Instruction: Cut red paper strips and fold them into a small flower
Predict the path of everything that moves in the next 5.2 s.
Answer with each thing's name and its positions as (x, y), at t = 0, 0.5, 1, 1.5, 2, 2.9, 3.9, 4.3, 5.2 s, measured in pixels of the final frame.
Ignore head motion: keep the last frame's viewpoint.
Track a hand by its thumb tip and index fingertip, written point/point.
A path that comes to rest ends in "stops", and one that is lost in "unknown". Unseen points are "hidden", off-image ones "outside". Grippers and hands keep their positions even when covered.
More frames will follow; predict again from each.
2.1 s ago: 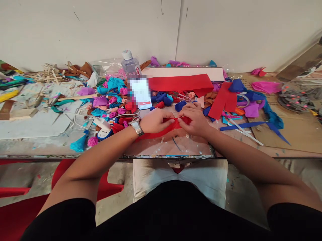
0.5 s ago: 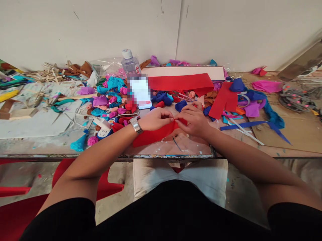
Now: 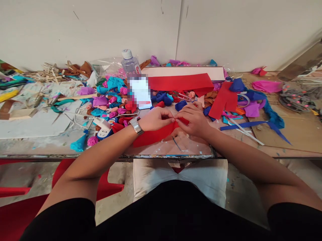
red crepe paper strip: (166, 130) (168, 129) (168, 129) (170, 128) (174, 126) (174, 125) (175, 124) (174, 123) (172, 121)
left hand: (175, 120)/(173, 124) (174, 119)/(173, 122) (174, 118)/(173, 123) (176, 118)/(174, 122) (176, 118)/(176, 118) (175, 119)/(174, 119) (173, 121)/(175, 122) (169, 119)/(170, 120) (162, 113)/(164, 113)
right hand: (177, 119)/(176, 121) (177, 119)/(177, 120) (177, 118)/(177, 120) (178, 118)/(178, 119) (179, 118)/(178, 119) (178, 118)/(178, 119) (178, 119)/(179, 121) (179, 118)/(180, 120) (183, 117)/(183, 117)

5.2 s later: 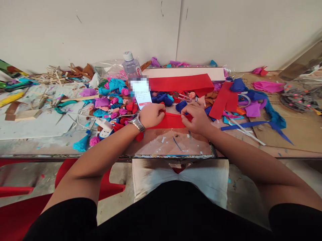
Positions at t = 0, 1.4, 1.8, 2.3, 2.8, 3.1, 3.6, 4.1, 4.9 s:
red crepe paper strip: (172, 121) (170, 128) (170, 127) (169, 127) (170, 127) (170, 127) (173, 126) stops
left hand: (162, 114)/(164, 114) (168, 122)/(172, 124) (171, 121)/(170, 124) (173, 119)/(171, 123) (172, 120)/(171, 124) (174, 120)/(172, 123) (174, 119)/(174, 122) stops
right hand: (183, 117)/(183, 118) (177, 120)/(174, 122) (177, 120)/(174, 122) (176, 120)/(175, 121) (176, 119)/(175, 121) (176, 119)/(176, 121) (177, 119)/(177, 120) stops

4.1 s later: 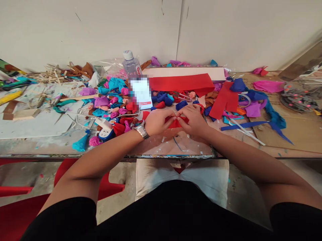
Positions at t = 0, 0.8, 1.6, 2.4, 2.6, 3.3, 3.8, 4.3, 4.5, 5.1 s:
red crepe paper strip: (175, 124) (175, 124) (173, 121) (176, 124) (176, 124) (174, 119) (175, 116) (175, 123) (176, 122) (180, 121)
left hand: (176, 118)/(175, 120) (176, 119)/(175, 120) (173, 122)/(173, 121) (176, 120)/(175, 121) (175, 119)/(175, 120) (164, 114)/(168, 114) (165, 114)/(169, 112) (173, 117)/(171, 121) (170, 117)/(169, 120) (170, 118)/(168, 122)
right hand: (178, 118)/(178, 119) (179, 118)/(179, 119) (178, 118)/(178, 119) (179, 118)/(179, 120) (178, 118)/(179, 120) (182, 115)/(183, 116) (184, 113)/(184, 114) (179, 118)/(180, 118) (181, 113)/(183, 113) (185, 106)/(193, 108)

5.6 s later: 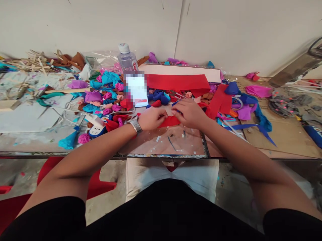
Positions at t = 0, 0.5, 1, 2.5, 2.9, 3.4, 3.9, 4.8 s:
right hand: (173, 112)/(173, 111) (172, 119)/(170, 120) (172, 120)/(171, 121) (172, 120)/(170, 120) (171, 119)/(170, 120) (172, 119)/(170, 119) (173, 117)/(171, 117) (173, 117)/(173, 118)

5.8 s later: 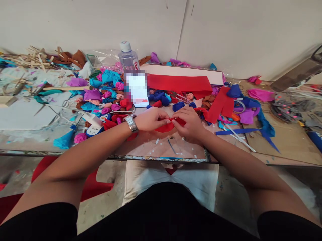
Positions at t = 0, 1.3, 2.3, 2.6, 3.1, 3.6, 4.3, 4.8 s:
red crepe paper strip: (166, 127) (161, 128) (162, 128) (159, 132) (159, 130) (159, 131) (158, 133) (157, 133)
left hand: (170, 122)/(166, 126) (158, 124)/(167, 126) (165, 124)/(169, 124) (169, 123)/(166, 126) (168, 124)/(165, 127) (166, 124)/(163, 127) (167, 127)/(166, 129) (166, 128)/(166, 130)

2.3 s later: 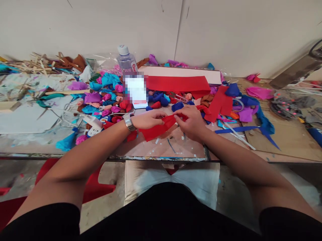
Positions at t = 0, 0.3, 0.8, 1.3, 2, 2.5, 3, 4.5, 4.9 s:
red crepe paper strip: (161, 128) (159, 132) (158, 131) (158, 131) (157, 133) (157, 133) (157, 132) (167, 121) (167, 122)
right hand: (175, 116)/(173, 115) (172, 120)/(169, 119) (171, 122)/(169, 121) (169, 125)/(170, 121) (169, 126)/(167, 125) (170, 124)/(166, 125) (169, 124)/(168, 125) (172, 121)/(171, 121) (171, 122)/(170, 122)

